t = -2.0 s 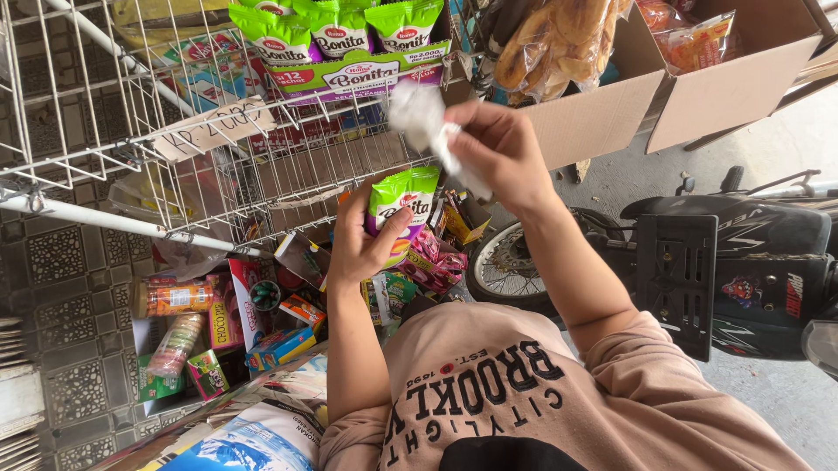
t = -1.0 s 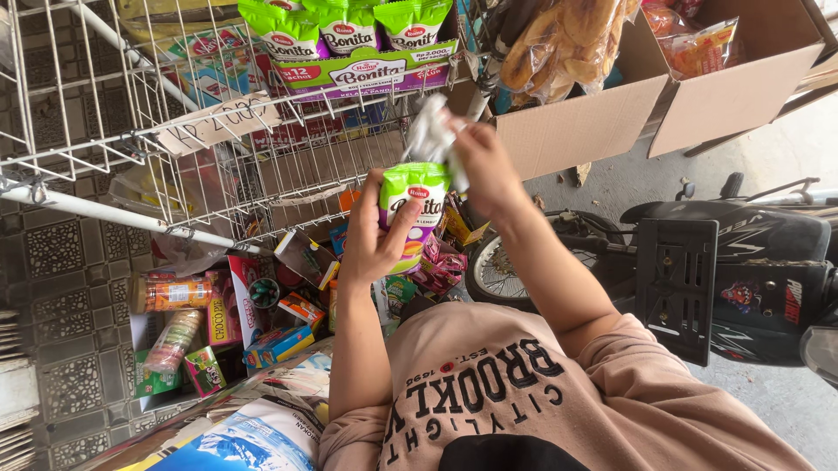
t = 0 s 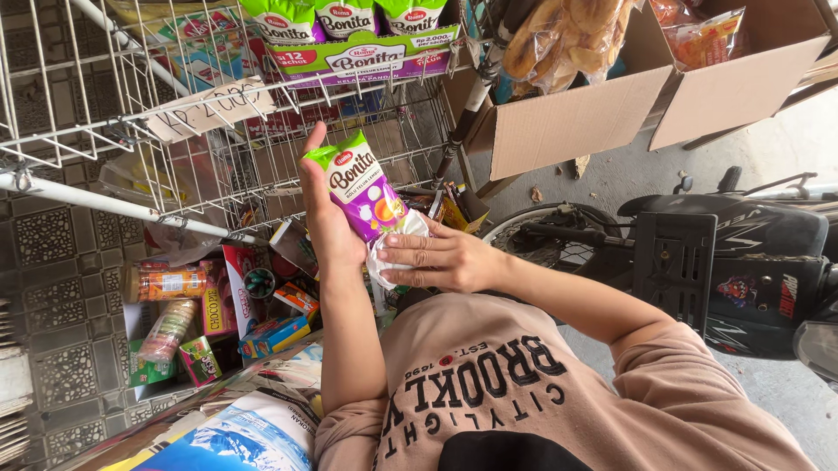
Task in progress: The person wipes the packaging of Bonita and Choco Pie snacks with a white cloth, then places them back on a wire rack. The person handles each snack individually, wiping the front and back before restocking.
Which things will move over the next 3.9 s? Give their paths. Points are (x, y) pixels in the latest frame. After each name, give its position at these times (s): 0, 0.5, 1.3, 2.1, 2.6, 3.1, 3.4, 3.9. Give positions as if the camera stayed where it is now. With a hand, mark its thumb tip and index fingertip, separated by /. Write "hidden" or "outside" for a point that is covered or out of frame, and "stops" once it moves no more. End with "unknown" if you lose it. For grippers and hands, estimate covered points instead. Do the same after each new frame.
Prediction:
green and purple Bonita snack packet: (363, 192) (378, 225) (340, 189) (406, 165) (432, 200) (415, 176) (437, 200) (415, 181)
white cloth: (393, 249) (349, 157) (396, 182) (413, 183) (440, 145) (427, 180) (440, 139) (428, 236)
left hand: (297, 163)/(318, 126) (303, 162)/(334, 125) (263, 185)/(273, 143) (380, 167)/(416, 141) (411, 171)/(439, 156) (392, 163)/(426, 139) (415, 166)/(444, 150) (385, 159)/(404, 130)
right hand: (419, 278)/(387, 272) (371, 200)/(339, 172) (414, 202)/(403, 176) (428, 226)/(415, 187) (449, 182)/(439, 142) (442, 223)/(429, 183) (453, 177)/(439, 135) (451, 267)/(424, 244)

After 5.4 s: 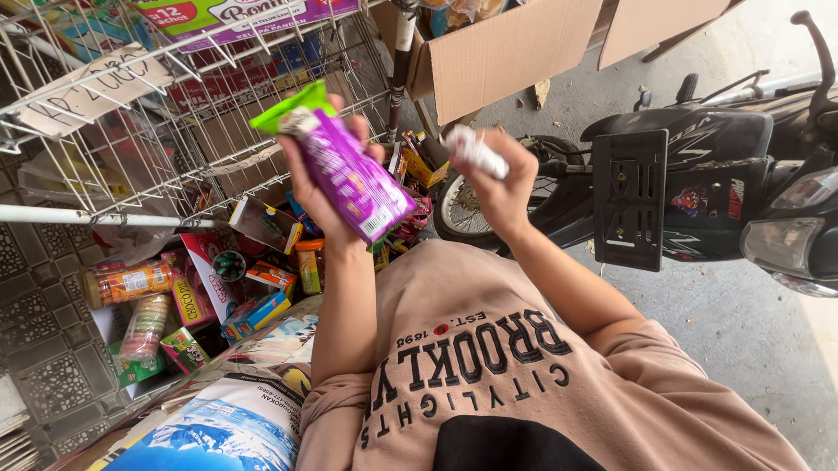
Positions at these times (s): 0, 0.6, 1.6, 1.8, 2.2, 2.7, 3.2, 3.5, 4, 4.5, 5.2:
green and purple Bonita snack packet: (338, 164) (403, 202) (401, 192) (384, 186) (339, 156) (359, 146) (360, 154) (379, 139) (382, 165) (387, 156) (363, 144)
white cloth: (477, 152) (404, 111) (472, 103) (393, 154) (390, 191) (449, 179) (450, 99) (380, 148) (403, 132) (412, 125) (406, 147)
left hand: (278, 145)/(309, 104) (381, 173)/(408, 137) (366, 159)/(418, 115) (347, 149)/(384, 102) (285, 138)/(274, 102) (372, 152)/(338, 109) (384, 162)/(347, 116) (391, 159)/(371, 116) (399, 162)/(391, 120) (403, 159)/(396, 117) (380, 150)/(365, 121)
right hand: (458, 168)/(461, 153) (419, 165)/(403, 115) (478, 138)/(467, 96) (401, 196)/(385, 154) (392, 229)/(386, 172) (429, 182)/(422, 176) (468, 101)/(448, 60) (421, 167)/(404, 149) (425, 157)/(403, 144) (431, 153)/(411, 139) (404, 152)/(385, 108)

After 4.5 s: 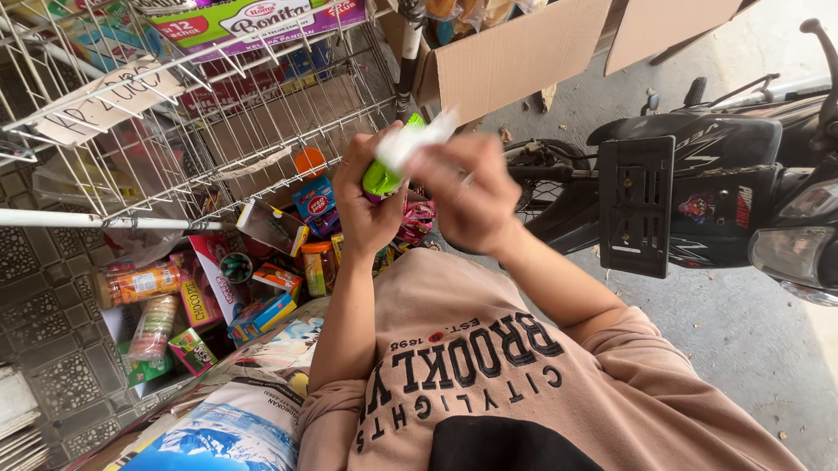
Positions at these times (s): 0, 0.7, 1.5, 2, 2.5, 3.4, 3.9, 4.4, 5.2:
green and purple Bonita snack packet: (389, 167) (365, 156) outside outside outside outside outside outside outside
white cloth: (414, 139) (408, 160) outside hidden hidden hidden hidden hidden hidden
left hand: (404, 170)/(398, 130) (382, 160)/(367, 132) (328, 23)/outside (334, 18)/outside (322, 5)/outside (322, 25)/outside outside outside outside
right hand: (433, 166)/(413, 153) (405, 165)/(387, 122) outside unknown

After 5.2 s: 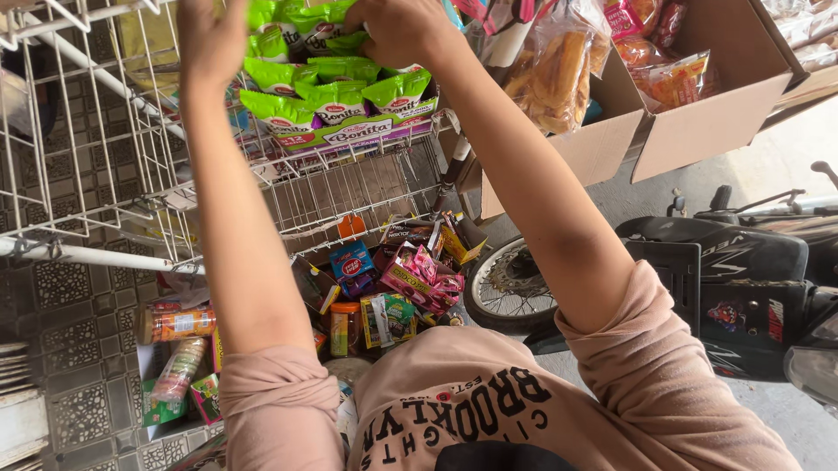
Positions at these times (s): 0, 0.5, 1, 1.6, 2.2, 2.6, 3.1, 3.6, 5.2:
white cloth: hidden (337, 23) hidden hidden hidden hidden hidden (414, 14) hidden
left hand: outside (225, 10)/outside (225, 91)/(208, 19) (300, 92)/(260, 91) (291, 72)/(276, 49) (285, 80)/(267, 65) (257, 59)/(251, 68) (304, 68)/(300, 57) (418, 87)/(400, 71)
right hand: (368, 49)/(351, 26) (325, 44)/(315, 31) (404, 35)/(417, 13) (391, 101)/(408, 46) (336, 34)/(315, 22) (330, 35)/(310, 29) (326, 33)/(325, 11) (384, 21)/(385, 15) unknown

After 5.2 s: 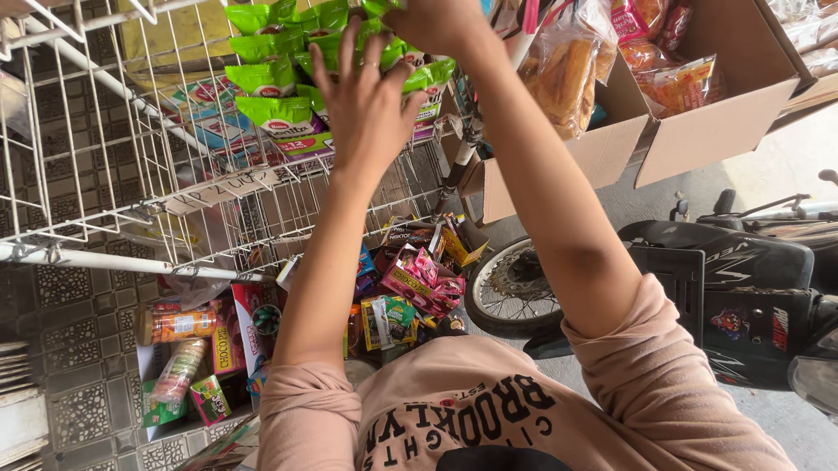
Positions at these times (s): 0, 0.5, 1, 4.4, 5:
left hand: (426, 92)/(408, 75) (344, 42)/(334, 36) (391, 30)/outside (354, 35)/outside (325, 21)/(314, 25)

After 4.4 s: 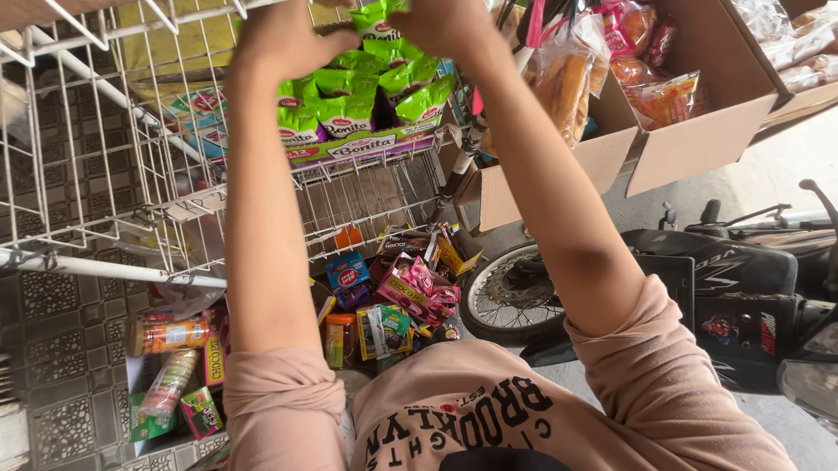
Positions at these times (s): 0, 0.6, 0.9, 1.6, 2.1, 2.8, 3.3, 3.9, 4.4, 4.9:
white cloth: hidden hidden (420, 57) hidden hidden hidden hidden (431, 73) (426, 71) hidden
Bonita display box of snack packets: (354, 86) (354, 86) (354, 86) (368, 88) (381, 86) (361, 79) (350, 55) (349, 43) (352, 42) (396, 46)
left hand: (354, 43)/(328, 2) (326, 28)/(316, 32) (277, 49)/(230, 1) (349, 140)/(270, 61) (380, 142)/(351, 130) (350, 135)/(285, 100) (301, 82)/(252, 46) (300, 48)/(284, 39) (347, 85)/(302, 28) (371, 71)/(357, 36)
right hand: (391, 24)/(398, 13) (383, 59)/(370, 40) (392, 71)/(393, 46) (406, 136)/(414, 110) (400, 140)/(413, 127) (404, 118)/(411, 93) (393, 89)/(386, 61) (432, 35)/outside (422, 36)/(432, 4) (421, 74)/(455, 26)

